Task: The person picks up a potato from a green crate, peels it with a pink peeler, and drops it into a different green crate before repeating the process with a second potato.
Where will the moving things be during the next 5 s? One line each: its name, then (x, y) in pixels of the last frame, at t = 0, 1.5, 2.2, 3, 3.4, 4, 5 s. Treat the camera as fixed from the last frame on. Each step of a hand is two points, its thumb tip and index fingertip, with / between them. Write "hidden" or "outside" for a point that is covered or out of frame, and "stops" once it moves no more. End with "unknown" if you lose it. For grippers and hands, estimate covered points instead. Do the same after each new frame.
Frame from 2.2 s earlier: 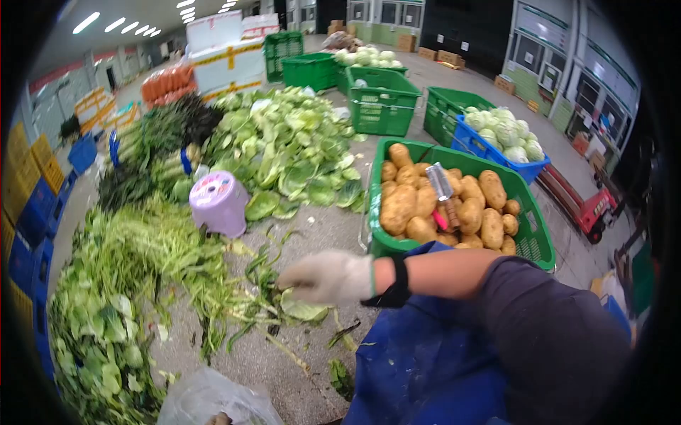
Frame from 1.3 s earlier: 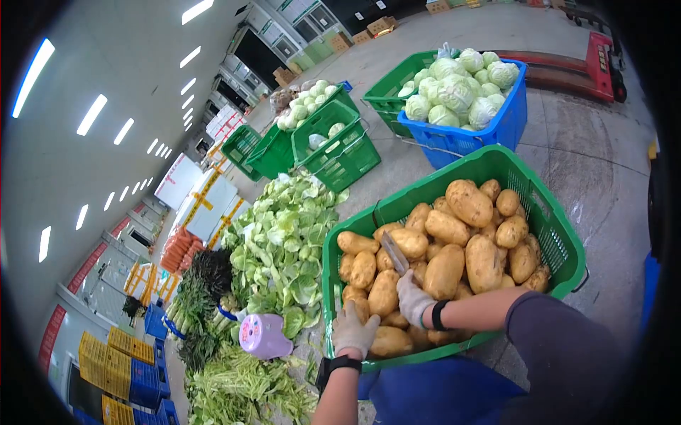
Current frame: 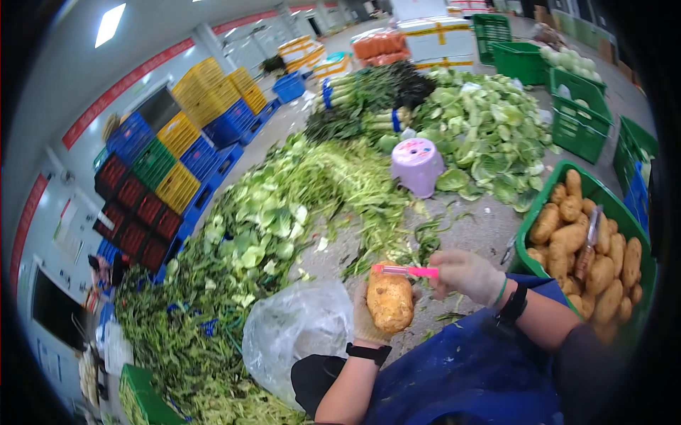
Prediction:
large oblong potato: (389, 297) (399, 310) (392, 307) (392, 307) (395, 308) (395, 304) (422, 318)
pink peeler: (410, 271) (413, 263) (413, 268) (402, 290) (416, 260) (408, 290) (451, 221)
left hand: (365, 281)/(392, 270) (374, 288)/(403, 286) (365, 290)/(394, 284) (371, 287)/(403, 284) (372, 288)/(405, 286) (370, 288)/(407, 286) (413, 311)/(441, 303)
right hand: (445, 267)/(436, 273) (423, 278)/(431, 276) (417, 287)/(425, 284) (416, 287)/(424, 285) (422, 279)/(428, 278) (420, 282)/(424, 279) (450, 244)/(449, 248)

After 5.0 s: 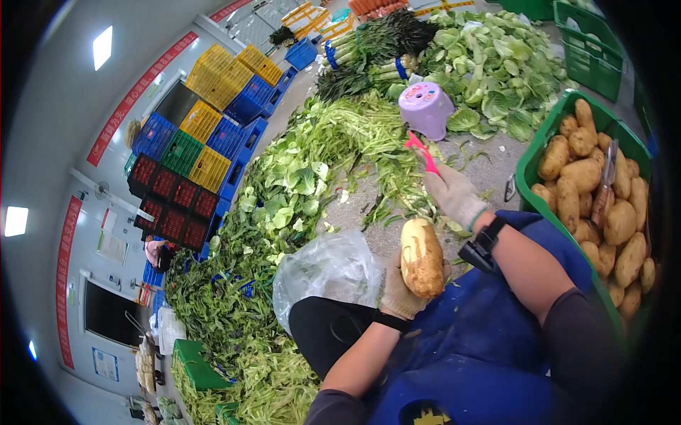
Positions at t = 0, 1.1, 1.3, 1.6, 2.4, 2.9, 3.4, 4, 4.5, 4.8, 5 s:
large oblong potato: (421, 258) (388, 254) (382, 256) (382, 256) (390, 257) (388, 255) (383, 249) (388, 251) (385, 251) (387, 253) (391, 256)
pink peeler: (422, 153) (403, 221) (408, 212) (403, 222) (401, 231) (405, 228) (398, 247) (401, 235) (401, 247) (411, 214) (407, 222)
left hand: (397, 247)/(428, 240) (365, 236)/(393, 233) (363, 239)/(390, 237) (363, 239)/(390, 237) (369, 239)/(401, 240) (368, 238)/(400, 238) (357, 239)/(389, 233) (364, 237)/(394, 233) (363, 238)/(392, 232) (368, 237)/(396, 234) (372, 239)/(401, 237)
right hand: (428, 178)/(432, 183) (406, 241)/(418, 240) (410, 232)/(423, 231) (407, 236)/(419, 235) (410, 242)/(420, 238) (417, 233)/(426, 232) (406, 246)/(416, 242) (411, 237)/(420, 235) (411, 244)/(421, 240) (416, 231)/(426, 229) (416, 231)/(427, 229)

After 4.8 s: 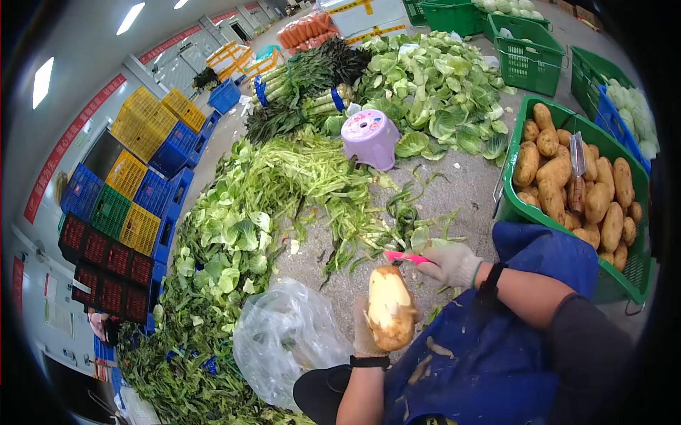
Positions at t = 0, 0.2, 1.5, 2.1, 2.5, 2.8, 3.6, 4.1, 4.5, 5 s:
pink peeler: (406, 257) (404, 267) (404, 277) (412, 266) (407, 276) (405, 265) (407, 265) (401, 281) (400, 320) (403, 299)
left hand: (363, 296)/(394, 283) (371, 298)/(400, 286) (406, 311)/(385, 282) (404, 310)/(385, 283) (407, 312)/(387, 284) (398, 313)/(384, 284) (364, 296)/(386, 283) (359, 297)/(385, 283) (360, 295)/(385, 282) (364, 294)/(394, 281)
right hand: (419, 275)/(426, 270) (420, 275)/(428, 269) (424, 275)/(431, 272) (420, 282)/(428, 277) (425, 278)/(431, 275) (428, 276)/(431, 276) (421, 290)/(426, 281) (417, 302)/(420, 293) (419, 307)/(427, 296) (417, 296)/(425, 288)

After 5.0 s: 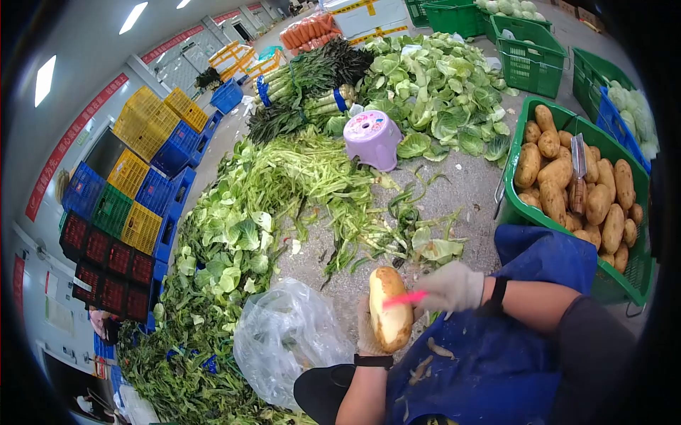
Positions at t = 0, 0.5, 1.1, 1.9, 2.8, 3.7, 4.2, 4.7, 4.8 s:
pink peeler: (404, 299) (402, 300) (404, 306) (406, 263) (407, 261) (402, 293) (400, 295) (405, 281) (407, 265)
left hand: (365, 294)/(395, 281) (373, 293)/(399, 282) (358, 300)/(395, 283) (379, 295)/(399, 283) (355, 303)/(397, 285) (379, 308)/(404, 291) (392, 318)/(391, 291) (406, 321)/(379, 289) (407, 320)/(376, 289)
right hand: (418, 296)/(426, 288) (419, 285)/(426, 278) (419, 304)/(427, 297) (419, 284)/(428, 276) (421, 282)/(425, 278) (420, 284)/(430, 278) (416, 295)/(423, 287) (423, 293)/(424, 289) (424, 282)/(425, 280)

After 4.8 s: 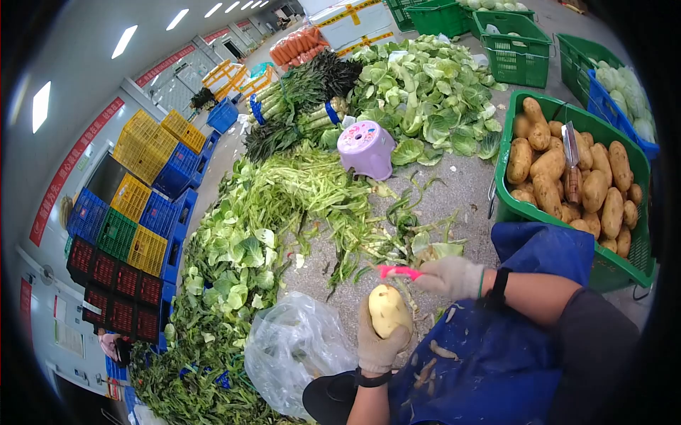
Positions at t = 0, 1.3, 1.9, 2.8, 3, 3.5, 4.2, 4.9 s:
pink peeler: (401, 272) (404, 267) (402, 280) (399, 280) (397, 287) (400, 283) (396, 307) (402, 287)
left hand: (405, 325)/(373, 297) (359, 318)/(389, 296) (367, 314)/(392, 297) (372, 322)/(393, 299) (364, 321)/(390, 300) (383, 325)/(389, 297) (378, 315)/(386, 297) (362, 314)/(389, 298)
right hand: (419, 287)/(420, 285) (416, 294)/(426, 288) (417, 288)/(427, 283) (415, 291)/(420, 286) (417, 296)/(423, 292) (417, 296)/(424, 289) (413, 305)/(424, 297) (415, 304)/(424, 297)

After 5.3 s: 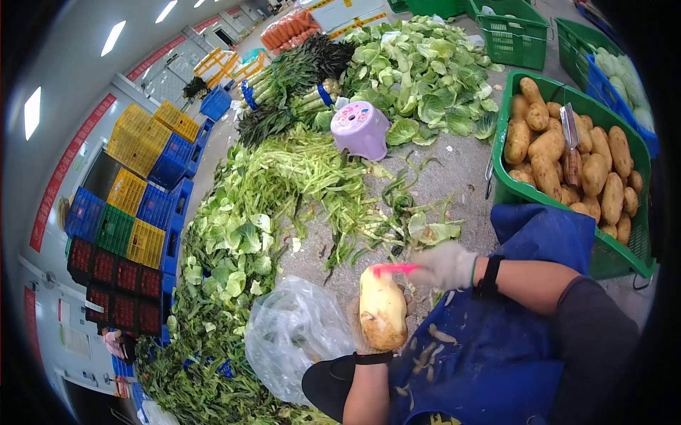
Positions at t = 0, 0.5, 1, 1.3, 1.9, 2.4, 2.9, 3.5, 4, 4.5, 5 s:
large oblong potato: (382, 308) (376, 324) (363, 308) (377, 312) (388, 285) (385, 294) (392, 300) (383, 296) (385, 297) stops
pink peeler: (395, 268) (390, 280) (391, 263) (387, 289) (407, 225) (393, 275) (395, 255) (393, 288) (394, 283) (396, 273) (396, 248)
left hand: (354, 300)/(385, 283) (350, 305)/(390, 289) (354, 296)/(379, 280) (352, 300)/(388, 284) (336, 304)/(366, 279) (370, 303)/(394, 284) (383, 305)/(397, 290) (365, 297)/(392, 282) (366, 300)/(391, 281) (370, 302)/(397, 284) (374, 305)/(398, 286)
right hand: (412, 289)/(419, 282) (410, 279)/(412, 277) (406, 281)/(405, 280) (407, 288)/(411, 283) (414, 250)/(411, 265) (410, 267)/(416, 260) (409, 266)/(423, 262) (409, 278)/(417, 273) (409, 277)/(418, 270) (412, 278)/(422, 272) (410, 269)/(419, 265)

